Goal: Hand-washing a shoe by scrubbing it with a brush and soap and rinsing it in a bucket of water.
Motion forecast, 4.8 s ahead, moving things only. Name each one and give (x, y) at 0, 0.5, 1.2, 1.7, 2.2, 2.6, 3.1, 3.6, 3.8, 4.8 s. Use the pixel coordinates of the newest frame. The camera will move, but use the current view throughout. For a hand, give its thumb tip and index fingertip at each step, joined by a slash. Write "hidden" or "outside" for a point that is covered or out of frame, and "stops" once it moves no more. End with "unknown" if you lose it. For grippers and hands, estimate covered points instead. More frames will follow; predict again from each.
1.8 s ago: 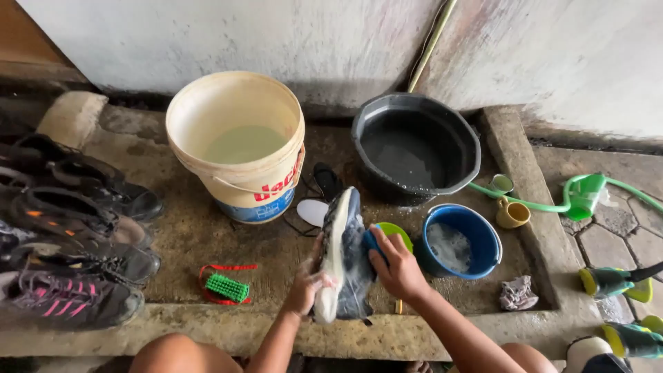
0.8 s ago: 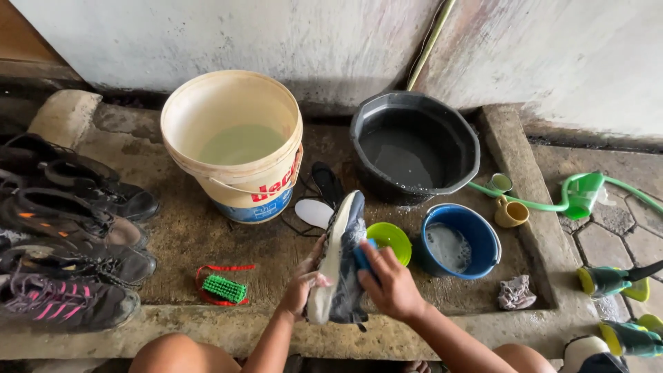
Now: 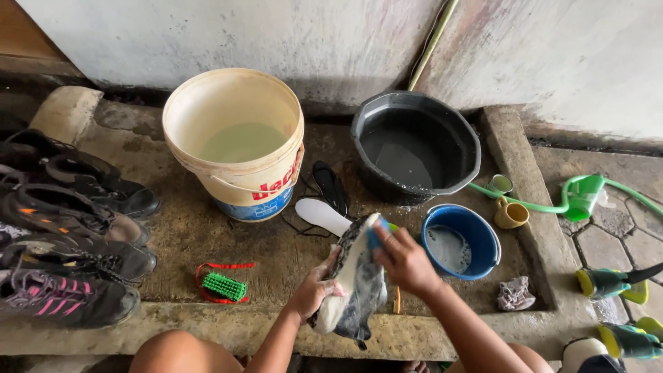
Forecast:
navy sneaker with white midsole: (352, 280) (343, 274) (356, 279) (351, 277) (345, 274) (343, 263) (342, 263) (347, 264) (344, 276) (351, 284)
blue scrub brush: (377, 234) (353, 276) (391, 229) (374, 256) (355, 273) (349, 277) (360, 250) (374, 243) (361, 262) (363, 266)
left hand: (340, 291)/(340, 246) (335, 281)/(332, 242) (338, 290)/(346, 248) (342, 293)/(348, 249) (342, 296)/(336, 245) (338, 281)/(328, 238) (329, 285)/(330, 237) (327, 287)/(331, 239) (342, 303)/(345, 248) (352, 313)/(346, 256)
right hand: (377, 253)/(378, 225) (350, 295)/(341, 267) (388, 240)/(396, 212) (374, 265)/(374, 239) (346, 295)/(340, 267) (349, 287)/(348, 258) (362, 269)/(362, 250) (377, 257)/(378, 224) (363, 282)/(358, 248) (358, 280)/(356, 249)

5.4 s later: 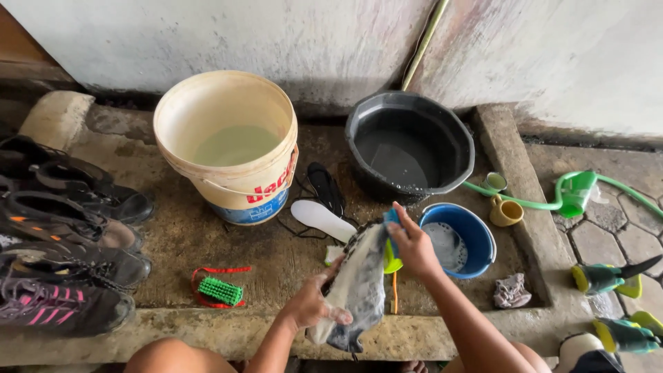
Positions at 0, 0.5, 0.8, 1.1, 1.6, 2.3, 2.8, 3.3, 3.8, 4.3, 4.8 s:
navy sneaker with white midsole: (357, 286) (331, 275) (330, 276) (336, 278) (329, 277) (305, 286) stops
blue scrub brush: (393, 223) (349, 268) (360, 253) (378, 241) (374, 246) (362, 246) (341, 272) (365, 244) (350, 254) (356, 252) (343, 267)
left hand: (350, 316)/(343, 252) (349, 282)/(310, 246) (348, 293)/(311, 251) (352, 296)/(309, 250) (347, 295)/(309, 248) (322, 277)/(310, 241) (319, 267)/(315, 241) (322, 281)/(316, 243) (326, 287)/(317, 248) (326, 284)/(317, 247) (325, 275)/(311, 245)
right hand: (390, 227)/(392, 203) (345, 282)/(349, 252) (354, 267)/(358, 236) (375, 239)/(377, 219) (367, 257)/(374, 228) (351, 263)/(355, 236) (335, 284)/(331, 257) (356, 262)/(356, 235) (341, 271)/(339, 245) (347, 268)/(349, 242) (340, 280)/(336, 256)

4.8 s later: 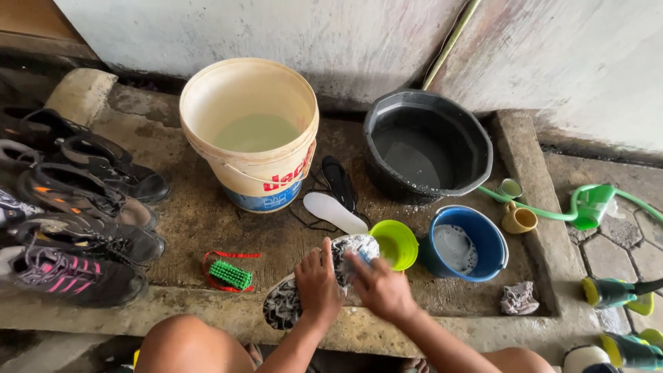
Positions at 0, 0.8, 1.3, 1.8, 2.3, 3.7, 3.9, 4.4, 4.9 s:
navy sneaker with white midsole: (319, 281) (316, 274) (318, 276) (322, 278) (324, 282) (328, 279) (328, 280) (334, 275) (328, 277)
blue scrub brush: (356, 263) (368, 253) (358, 265) (364, 258) (383, 241) (365, 267) (390, 243) (412, 231) (386, 249)
left hand: (336, 270)/(326, 239) (322, 272)/(317, 233) (325, 268)/(319, 234) (337, 275)/(326, 239) (335, 282)/(331, 242) (340, 283)/(330, 241) (334, 281)/(331, 240) (328, 275)/(331, 241) (332, 280)/(330, 239)
right hand: (353, 275)/(351, 252) (360, 273)/(357, 247) (355, 278)/(355, 251) (357, 272)/(359, 245) (373, 250)/(376, 230) (360, 270)/(363, 245) (380, 248)/(387, 226) (404, 240)/(406, 218) (387, 256)/(377, 243)

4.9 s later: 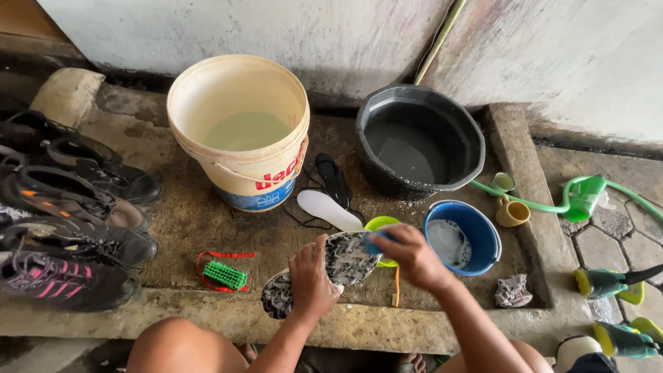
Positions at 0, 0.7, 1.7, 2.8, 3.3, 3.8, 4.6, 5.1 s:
navy sneaker with white midsole: (321, 274) (320, 274) (318, 274) (320, 278) (323, 283) (325, 276) (340, 275) (340, 267)
blue scrub brush: (378, 243) (371, 251) (409, 246) (362, 249) (348, 262) (360, 258) (342, 269) (352, 253)
left hand: (325, 276)/(322, 236) (329, 277)/(323, 236) (326, 279)/(329, 238) (338, 287)/(330, 241) (341, 286)/(333, 243) (341, 281)/(327, 237) (346, 288)/(343, 252) (342, 288)/(338, 244)
right hand: (379, 251)/(369, 238) (377, 253)/(361, 248) (380, 263)/(361, 263) (374, 258)/(357, 247) (362, 262)/(340, 261) (371, 257)/(356, 250) (353, 274)/(336, 263) (360, 265)/(351, 246)

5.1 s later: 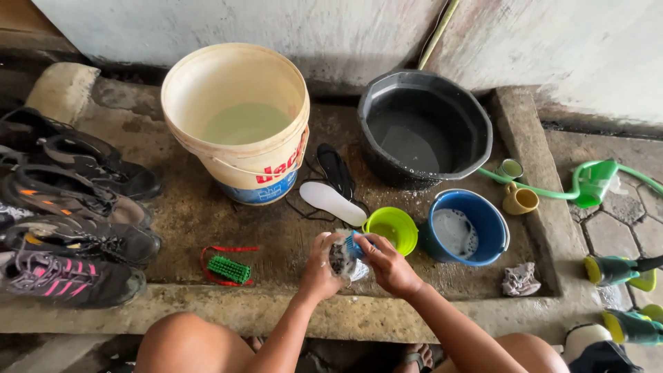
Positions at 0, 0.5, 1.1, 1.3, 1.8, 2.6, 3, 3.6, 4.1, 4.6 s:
navy sneaker with white midsole: (343, 259) (330, 257) (322, 260) (315, 258) (310, 259) (309, 259) (316, 260) (330, 248) (331, 245) (309, 250)
blue scrub brush: (355, 246) (345, 254) (350, 248) (330, 258) (324, 253) (323, 251) (334, 252) (453, 233) (392, 184) (320, 229)
left hand: (346, 280)/(341, 236) (333, 278)/(329, 232) (317, 272)/(317, 233) (307, 272)/(314, 235) (317, 276)/(314, 232) (303, 267)/(310, 229) (317, 261)/(308, 226) (327, 246)/(327, 218) (335, 242)/(326, 218) (312, 251)/(310, 228)
right hand: (364, 257)/(354, 238) (351, 264)/(351, 241) (347, 259)/(353, 238) (331, 269)/(335, 247) (329, 262)/(331, 241) (324, 262)/(327, 240) (336, 259)/(338, 242) (444, 240)/(458, 236) (391, 201)/(393, 187) (319, 249)/(325, 228)

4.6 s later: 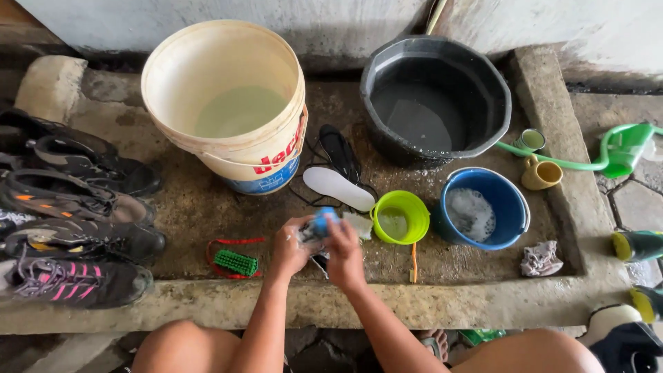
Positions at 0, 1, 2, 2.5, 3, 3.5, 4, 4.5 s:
navy sneaker with white midsole: (316, 242) (311, 244) (301, 221) (307, 226) (312, 222) (324, 228) (341, 223) (330, 222)
blue scrub brush: (325, 222) (335, 232) (388, 262) stops
small lime-green bucket: (400, 218) (400, 218) (420, 188) (397, 198) (373, 176) (224, 74) (252, 136) (243, 61)
left hand: (319, 243)/(316, 220) (310, 248)/(304, 225) (275, 223)/(261, 239) (311, 258)/(278, 253) (312, 251)/(289, 220) (336, 241)/(300, 225) (354, 253)/(319, 225) (338, 241)/(311, 220)
right hand: (327, 241)/(332, 219) (334, 247)/(339, 228) (412, 204)/(428, 199) (406, 199)/(417, 190) (394, 204)/(384, 174) (263, 81)/(229, 59) (266, 126)/(246, 123) (296, 102)/(292, 77)

